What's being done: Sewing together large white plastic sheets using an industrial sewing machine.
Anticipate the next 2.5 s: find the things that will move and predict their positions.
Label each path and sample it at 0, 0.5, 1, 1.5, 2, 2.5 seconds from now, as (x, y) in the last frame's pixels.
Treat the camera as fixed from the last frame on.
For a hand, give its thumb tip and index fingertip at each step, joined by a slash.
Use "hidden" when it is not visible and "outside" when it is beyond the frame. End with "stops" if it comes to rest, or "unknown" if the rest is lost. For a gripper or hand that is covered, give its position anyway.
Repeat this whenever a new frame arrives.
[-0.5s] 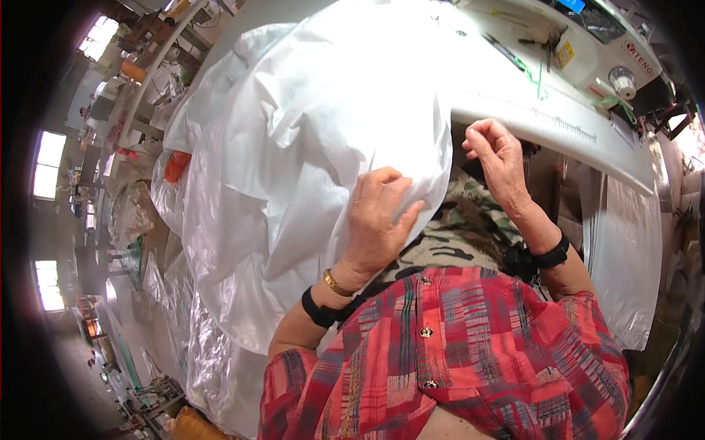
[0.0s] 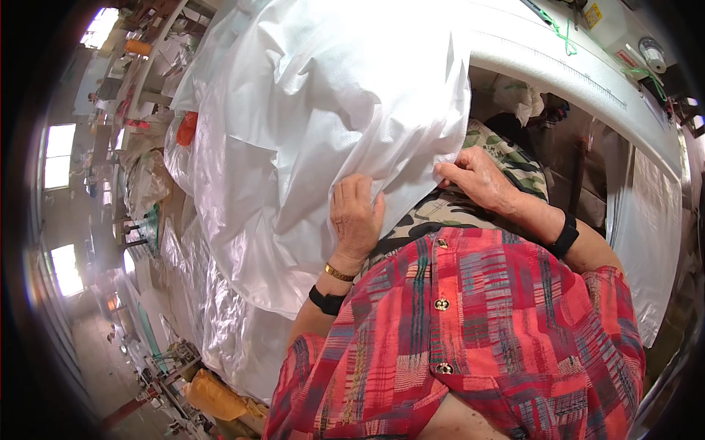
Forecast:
large white plastic sheet: (336, 132) (334, 139) (331, 146) (331, 152) (329, 160) (326, 158)
left hand: (378, 196)/(371, 185) (334, 220)/(329, 214) (377, 193)/(375, 182) (349, 196)/(346, 190) (396, 206)/(379, 202) (400, 193)/(390, 187)
right hand: (436, 168)/(440, 182) (453, 170)/(477, 191) (427, 166)/(420, 166) (397, 204)/(402, 212) (407, 219)/(429, 230) (409, 233)/(425, 227)

